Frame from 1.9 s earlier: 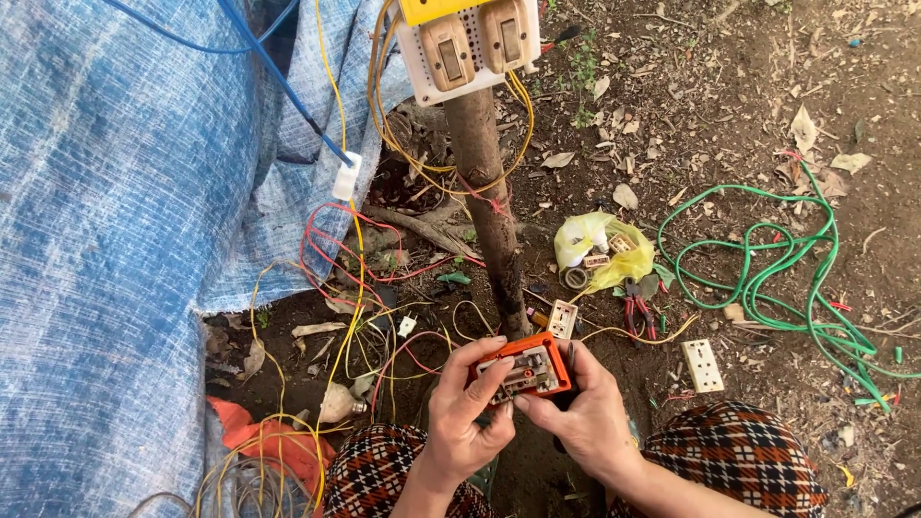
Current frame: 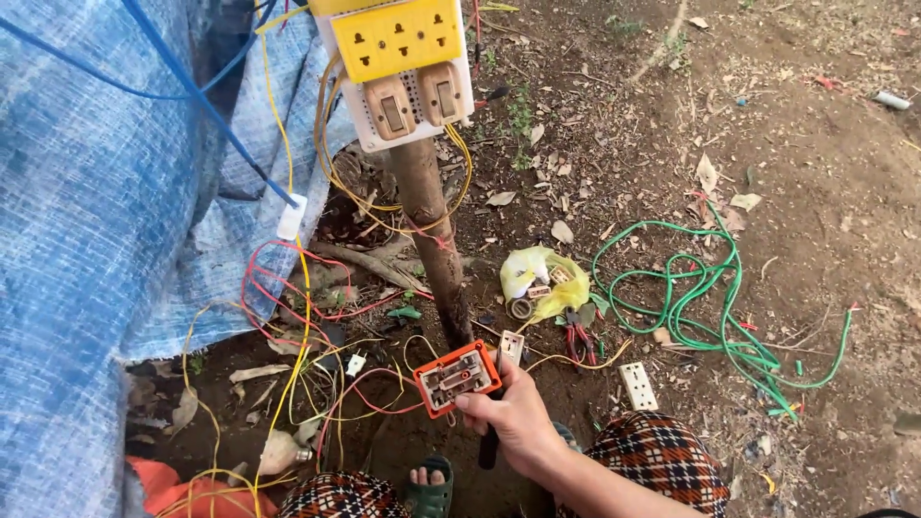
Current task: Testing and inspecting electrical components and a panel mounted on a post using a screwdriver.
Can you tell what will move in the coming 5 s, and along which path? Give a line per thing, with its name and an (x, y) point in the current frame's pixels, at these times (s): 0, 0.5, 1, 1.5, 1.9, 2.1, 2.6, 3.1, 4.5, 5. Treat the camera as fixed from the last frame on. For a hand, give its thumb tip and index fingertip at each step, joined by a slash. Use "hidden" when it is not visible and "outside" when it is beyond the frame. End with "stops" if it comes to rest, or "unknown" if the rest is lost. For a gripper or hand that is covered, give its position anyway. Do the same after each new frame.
orange socket base with metal contacts: (458, 378) (458, 368) (467, 355) (473, 356) (477, 358) (474, 358) (466, 357) (465, 361) stops
black-handled screwdriver: (489, 439) (490, 430) (495, 418) (502, 420) (501, 425) (498, 425) (501, 423) (503, 423) hidden (499, 425)
right hand: (453, 400)/(465, 368) (455, 392)/(470, 366) (464, 377)/(480, 352) (474, 379)/(484, 344) (474, 384)/(486, 337) (473, 385)/(487, 340) (467, 384)/(477, 346) (463, 389)/(474, 350) (472, 395)/(497, 344) (469, 390)/(493, 321)

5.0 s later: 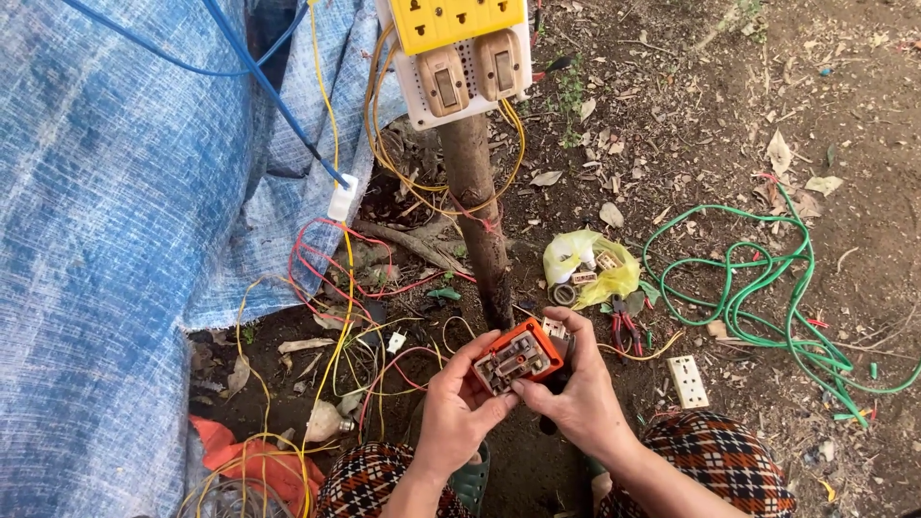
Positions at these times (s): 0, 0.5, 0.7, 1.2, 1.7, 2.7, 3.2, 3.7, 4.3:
orange socket base with metal contacts: (517, 358) (498, 351) (495, 352) (494, 353) (495, 365) (507, 371) (499, 375) (471, 360) (486, 346)
black-handled screwdriver: (548, 420) (550, 414) (540, 419) (533, 426) (526, 425) (529, 416) (548, 413) (572, 409) hidden
left hand: (519, 396)/(501, 335) (496, 389)/(466, 336) (492, 386)/(465, 338) (485, 377)/(446, 314) (484, 390)/(462, 320) (486, 398)/(479, 332) (481, 401)/(470, 338) (460, 390)/(429, 335) (480, 377)/(448, 328)
right hand: (517, 382)/(544, 312) (524, 369)/(527, 322) (521, 368)/(526, 330) (512, 383)/(534, 345) (499, 384)/(492, 366) (503, 378)/(492, 376) (496, 385)/(489, 396) (574, 384)/(551, 326) (508, 409)/(499, 374)

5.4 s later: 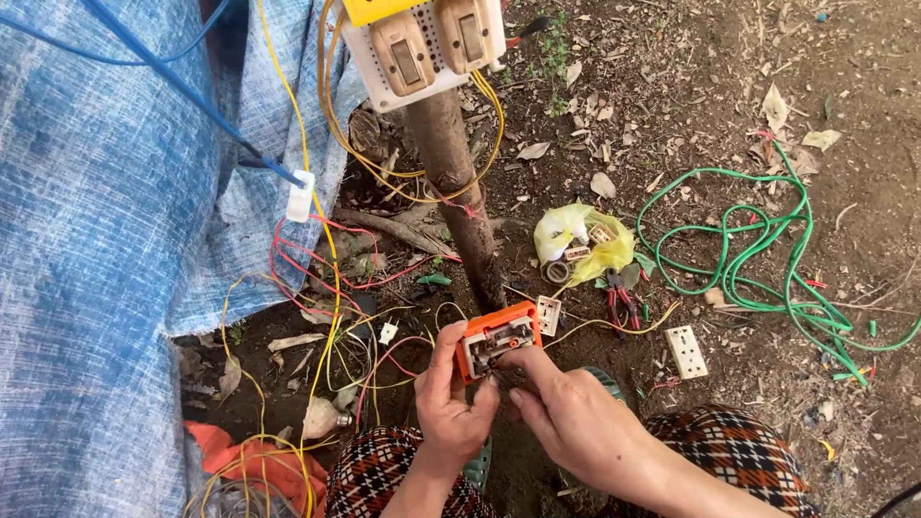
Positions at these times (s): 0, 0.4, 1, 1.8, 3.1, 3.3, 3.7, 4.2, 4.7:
black-handled screwdriver: hidden hidden hidden hidden hidden hidden (533, 365) (528, 386) hidden
left hand: (490, 377)/(460, 327) (490, 374)/(458, 330) (482, 367)/(446, 322) (486, 371)/(452, 327) (490, 371)/(456, 327) (485, 368)/(451, 326) (484, 370)/(449, 324) (501, 372)/(476, 328) (504, 374)/(483, 329)
right hand: (518, 395)/(503, 368) (509, 387)/(496, 367) (519, 390)/(512, 356) (516, 388)/(499, 353) (514, 386)/(503, 357) (517, 386)/(505, 347) (531, 382)/(522, 347) (526, 379)/(516, 346) (529, 377)/(511, 343)

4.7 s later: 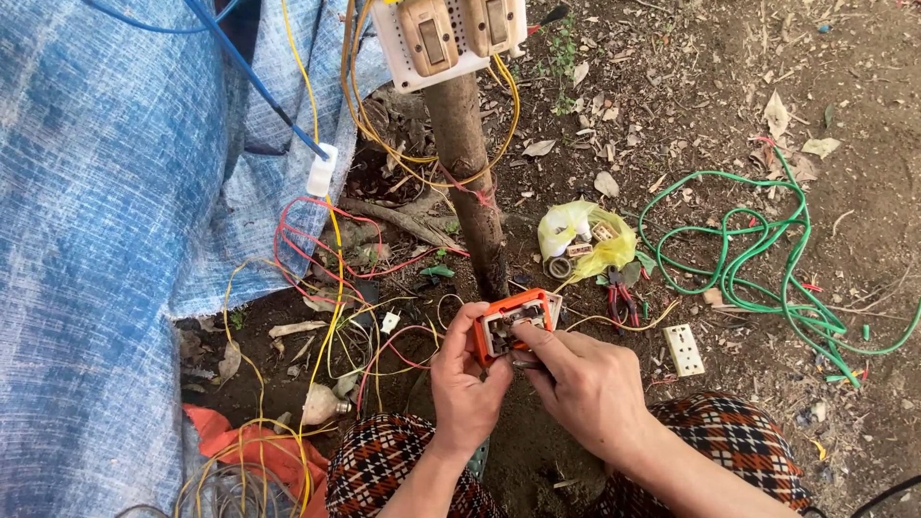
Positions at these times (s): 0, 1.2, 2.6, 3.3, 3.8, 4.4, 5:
orange socket base with metal contacts: (514, 325) (518, 328) (493, 316) (520, 342) (508, 339) (473, 315) (457, 308)
black-handled screwdriver: hidden hidden (592, 331) (594, 342) (590, 331) (640, 306) (724, 286)
left hand: (512, 357)/(493, 311) (518, 355)/(502, 309) (485, 347)/(461, 294) (481, 353)/(515, 309) (482, 325)/(505, 304) (447, 307)/(466, 290) (427, 301)/(451, 279)
right hand: (536, 361)/(521, 325) (542, 345)/(528, 345) (549, 339)/(552, 271) (547, 335)/(531, 294) (551, 301)/(533, 283) (622, 264)/(597, 252) (758, 238)/(741, 216)

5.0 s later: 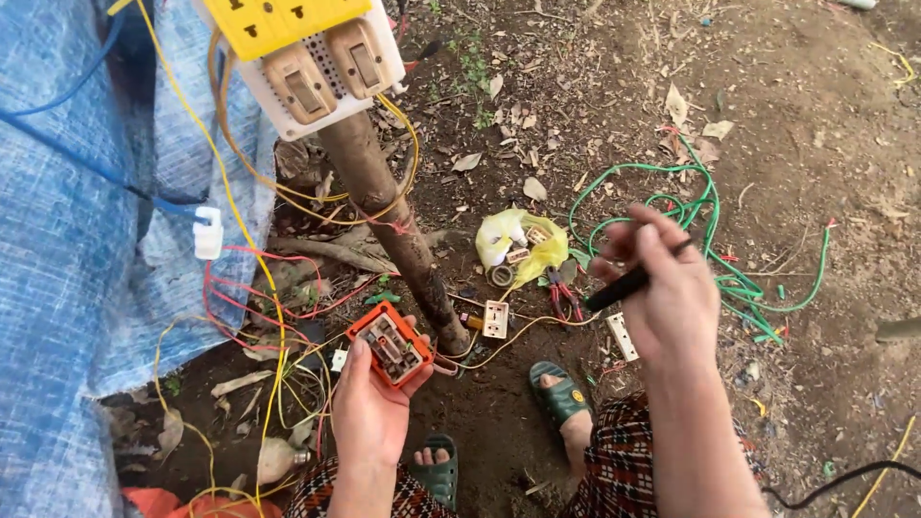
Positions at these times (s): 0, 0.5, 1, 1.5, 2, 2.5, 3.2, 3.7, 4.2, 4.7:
orange socket base with metal contacts: (390, 345) (378, 360) (386, 378) (387, 357) (412, 340) (430, 343) (437, 336) (457, 353) (453, 366) (451, 366)
black-handled screwdriver: (626, 285) (578, 289) (570, 289) (562, 290) (551, 290) (530, 332) hidden hidden hidden hidden
beige socket cover: (495, 319) (495, 319) (495, 319) (497, 308) (495, 283) (463, 334) (471, 329) (499, 336) (475, 362) (470, 361)
left hand: (357, 344)/(382, 316) (342, 356)/(377, 333) (346, 369)/(385, 351) (353, 352)/(387, 333) (390, 336)/(414, 319) (434, 349)/(440, 319) (428, 344)/(444, 324) (416, 343)/(456, 325) (413, 346)/(466, 321) (420, 348)/(473, 330)
right hand: (645, 236)/(628, 218) (583, 249)/(587, 245) (495, 359)/(503, 341) (500, 320)/(501, 317) (526, 267)/(516, 269) (477, 289)/(472, 277) (478, 381)/(470, 271) (515, 388)/(484, 290) (497, 402)/(452, 325) (485, 404)/(452, 321)

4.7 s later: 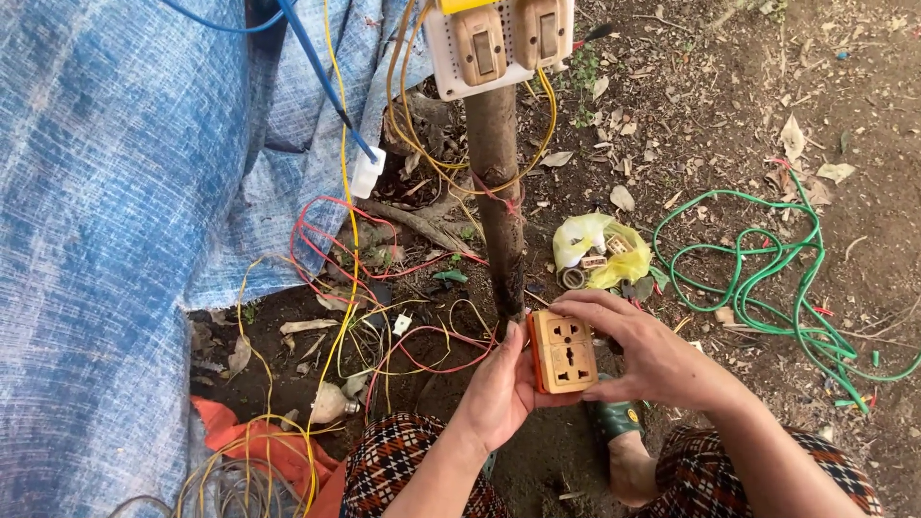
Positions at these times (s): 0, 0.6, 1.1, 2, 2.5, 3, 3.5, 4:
beige socket cover: (564, 351) (564, 351) (565, 350) (568, 350) (569, 349) (570, 349) (581, 343) (573, 347)
right hand: (570, 398)/(550, 307) (570, 401)/(550, 308) (571, 398)/(553, 303) (573, 400)/(554, 303) (575, 401)/(555, 304) (582, 401)/(557, 301) (593, 399)/(572, 293) (583, 402)/(561, 299)

